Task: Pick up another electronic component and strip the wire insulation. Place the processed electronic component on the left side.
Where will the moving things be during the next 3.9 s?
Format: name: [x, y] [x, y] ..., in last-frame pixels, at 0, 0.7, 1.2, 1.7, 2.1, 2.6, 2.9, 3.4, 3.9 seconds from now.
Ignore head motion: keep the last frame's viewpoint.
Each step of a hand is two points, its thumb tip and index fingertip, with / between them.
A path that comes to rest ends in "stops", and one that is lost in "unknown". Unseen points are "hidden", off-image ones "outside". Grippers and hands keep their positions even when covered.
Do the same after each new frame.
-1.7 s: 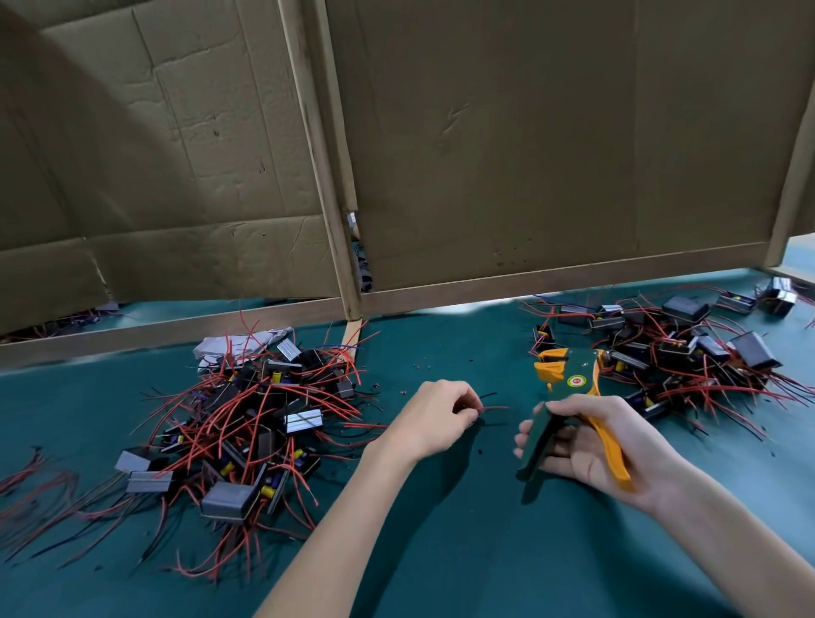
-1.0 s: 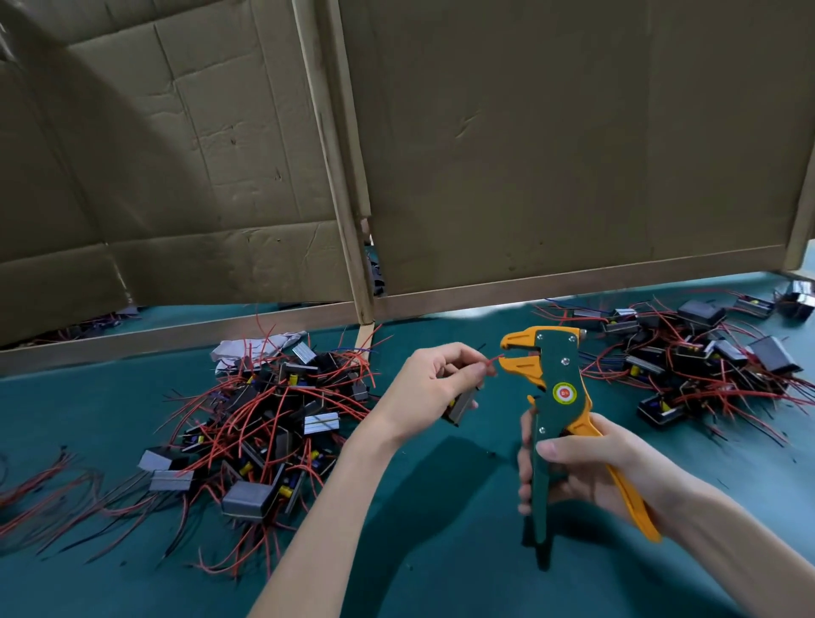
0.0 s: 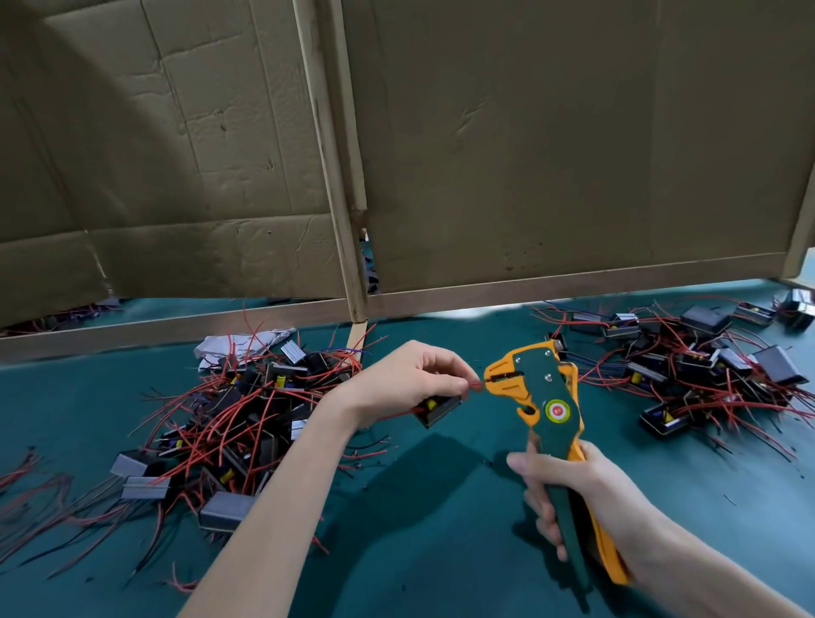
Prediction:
green and orange wire stripper: [558, 427] [582, 413] [579, 419] [562, 428] [563, 418] [660, 390] [662, 390] [641, 395] [632, 398]
small black wired component: [437, 408] [447, 388] [455, 399] [431, 408] [331, 332] hidden hidden hidden hidden
small black wired component: [561, 343] [561, 343] [561, 343] [561, 343] [561, 343] [561, 343] [563, 343] [504, 393] [506, 389]
left hand: [471, 381]/[483, 388] [482, 354]/[484, 358] [490, 365]/[498, 371] [472, 380]/[482, 390] [345, 277]/[354, 280] [517, 370]/[519, 350] [559, 354]/[571, 354] [471, 388]/[493, 370] [516, 377]/[507, 366]
right hand: [506, 476]/[542, 498] [546, 472]/[525, 455] [539, 481]/[523, 465] [512, 481]/[543, 506] [527, 471]/[503, 452] [602, 398]/[599, 398] [606, 394]/[605, 393] [593, 401]/[588, 400] [584, 407]/[578, 405]

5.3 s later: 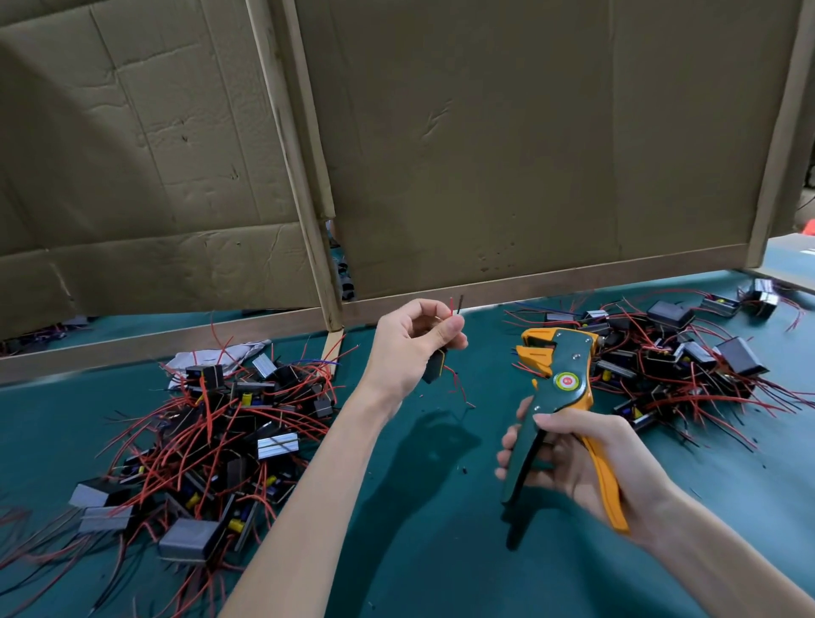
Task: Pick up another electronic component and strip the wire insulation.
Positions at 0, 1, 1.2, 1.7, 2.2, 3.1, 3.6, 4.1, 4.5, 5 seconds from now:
green and orange wire stripper: [565, 396] [563, 404] [562, 406] [573, 398] [580, 391] [567, 395] [563, 406] [561, 419] [529, 424] [659, 383]
small black wired component: [433, 366] [431, 379] [428, 380] [440, 388] [438, 386] [435, 382] [441, 388] [431, 395] [359, 344] hidden
left hand: [459, 317]/[455, 319] [486, 339]/[490, 341] [484, 341]/[487, 345] [472, 331]/[483, 347] [459, 387]/[462, 373] [458, 340]/[473, 352] [483, 340]/[492, 354] [475, 352]/[480, 370] [380, 303]/[385, 307] [403, 343]/[402, 315]
right hand: [532, 428]/[509, 420] [527, 450]/[503, 435] [518, 450]/[502, 440] [521, 439]/[525, 447] [541, 416]/[522, 410] [526, 436]/[509, 425] [522, 456]/[506, 441] [509, 463]/[519, 472] [496, 480]/[477, 468] [601, 380]/[598, 380]

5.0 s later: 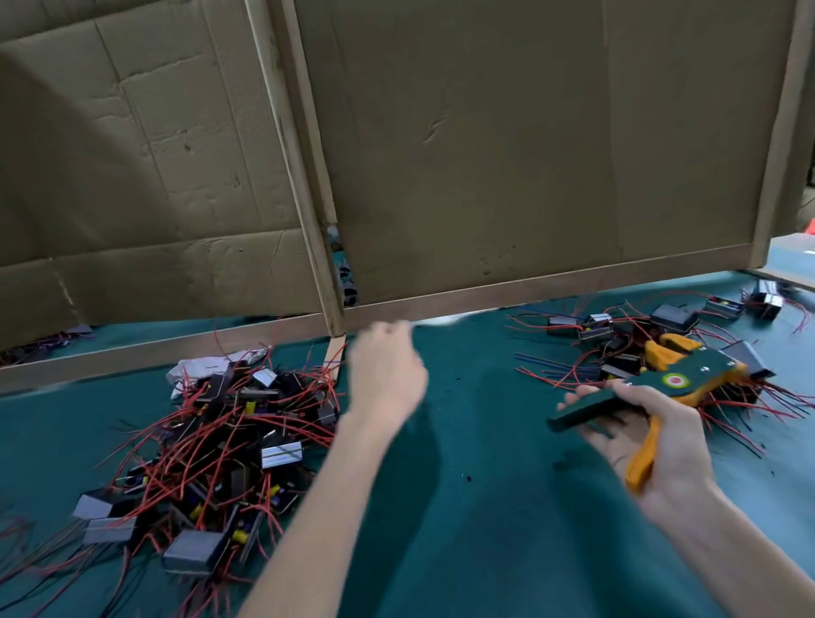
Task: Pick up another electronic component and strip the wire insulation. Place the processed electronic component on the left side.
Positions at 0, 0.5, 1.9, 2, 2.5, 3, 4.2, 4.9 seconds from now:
green and orange wire stripper: [665, 390] [653, 387] [654, 392] [651, 391] [580, 399] [570, 410] [567, 421] [583, 398]
small black wired component: hidden hidden hidden hidden [440, 388] [424, 389] [423, 404] [429, 399]
left hand: [406, 350]/[404, 322] [573, 395]/[556, 380] [496, 400]/[495, 395] [506, 410]/[502, 408] [467, 343]/[486, 331] [493, 341]/[498, 346] [486, 361]/[495, 376] [476, 332]/[472, 336]
right hand: [606, 386]/[603, 387] [597, 391]/[590, 388] [599, 392]/[594, 392] [597, 392]/[590, 391] [542, 435]/[525, 424] [539, 453]/[514, 442] [505, 462]/[532, 478] [543, 441]/[522, 426]

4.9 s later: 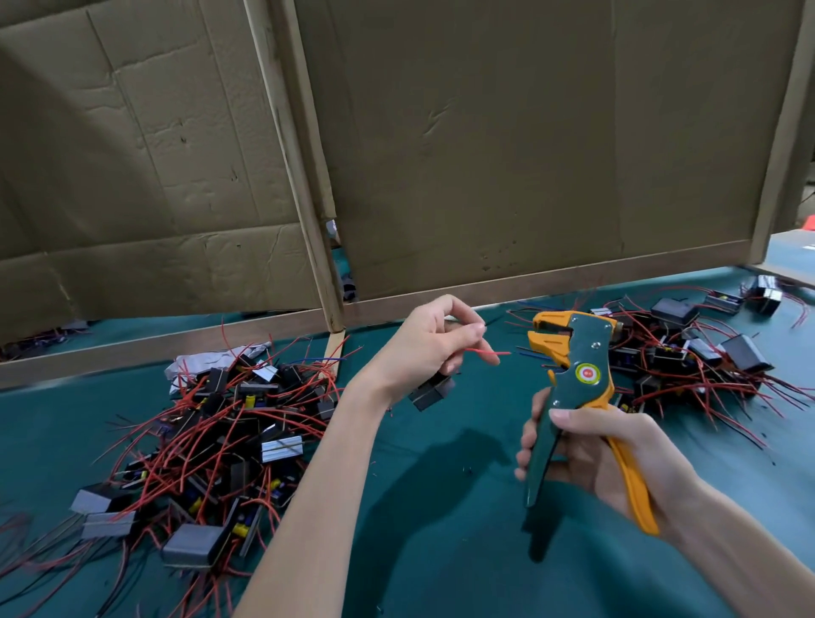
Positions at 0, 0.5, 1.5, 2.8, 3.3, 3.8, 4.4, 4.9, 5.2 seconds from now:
green and orange wire stripper: [586, 389] [580, 396] [551, 413] hidden hidden [685, 354] [625, 366] [559, 346] [554, 352]
small black wired component: [430, 391] [433, 384] [367, 360] hidden hidden hidden hidden hidden hidden
small black wired component: hidden hidden hidden hidden hidden hidden [480, 363] [465, 378] [455, 389]
tangled bunch of black wired components: [666, 356] [666, 356] [666, 356] hidden hidden [645, 377] stops
left hand: [477, 324]/[474, 329] [497, 332]/[501, 340] [416, 300]/[427, 309] unknown
right hand: [545, 432]/[524, 418] [541, 446]/[519, 431] [510, 466]/[495, 454] unknown

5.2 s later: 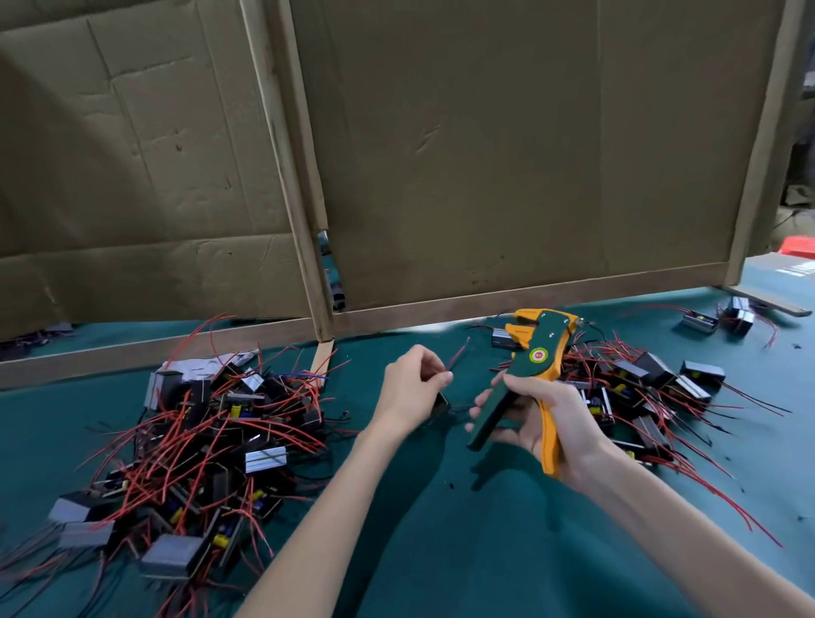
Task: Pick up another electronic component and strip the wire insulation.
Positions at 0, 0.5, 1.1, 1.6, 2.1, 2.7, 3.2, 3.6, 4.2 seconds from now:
green and orange wire stripper: [535, 370] [546, 393] [535, 404] [533, 413] [541, 407] [534, 406] [524, 417] [525, 425] [529, 423]
small black wired component: [439, 403] [424, 402] [416, 396] [420, 402] [429, 422] [414, 407] [412, 409] [417, 414] [418, 429]
left hand: [447, 374]/[441, 372] [434, 358]/[430, 356] [453, 348]/[453, 354] [465, 360]/[462, 369] [448, 342]/[446, 365] [455, 344]/[469, 372] [452, 359]/[462, 387] [452, 368]/[455, 395] [453, 378]/[460, 399]
right hand: [498, 382]/[486, 387] [514, 416]/[494, 421] [502, 445]/[483, 439] [495, 453]/[485, 450] [487, 443]/[505, 463] [494, 447]/[481, 441] [482, 465]/[474, 458] [483, 472]/[484, 470] [466, 470]/[505, 491]

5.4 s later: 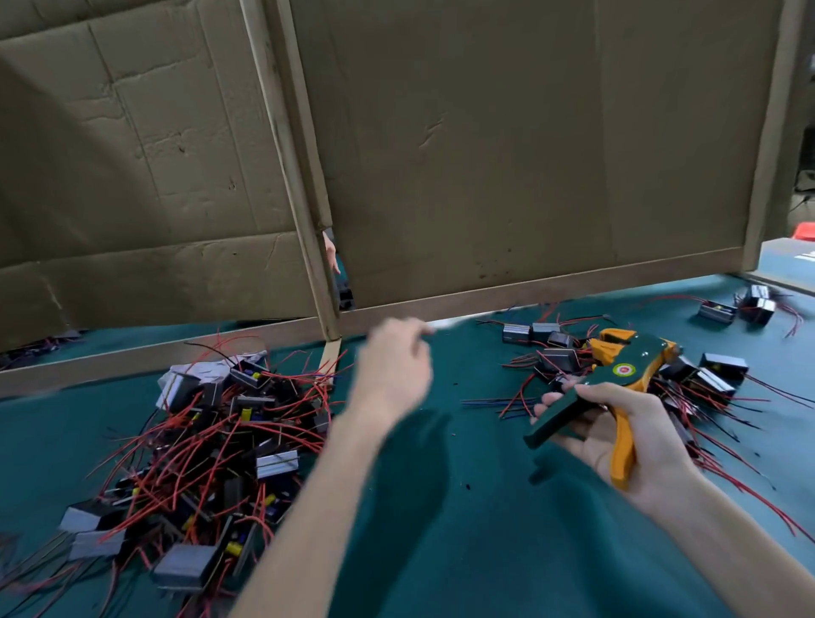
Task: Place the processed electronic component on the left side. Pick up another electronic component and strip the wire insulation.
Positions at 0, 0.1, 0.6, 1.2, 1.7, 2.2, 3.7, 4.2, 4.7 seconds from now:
green and orange wire stripper: [618, 382] [615, 385] [682, 383] [657, 381] [630, 381] [589, 387] [559, 410] [562, 394] [544, 401]
small black component with blue wires: hidden hidden [569, 386] [448, 417] [448, 406] [448, 396] [442, 417] [434, 406] [427, 396]
left hand: [414, 341]/[422, 322] [480, 395]/[483, 372] [504, 370]/[518, 374] [382, 425]/[388, 413] [482, 383]/[475, 385] [458, 355]/[456, 361] [471, 334]/[469, 356] [473, 388]/[483, 395] [466, 348]/[475, 349]
right hand: [568, 391]/[562, 389] [565, 394]/[561, 393] [627, 369]/[627, 371] [605, 374]/[600, 378] [580, 382]/[573, 384] [547, 404]/[531, 404] [504, 427]/[523, 464] [552, 376]/[511, 388] [503, 440]/[490, 414]

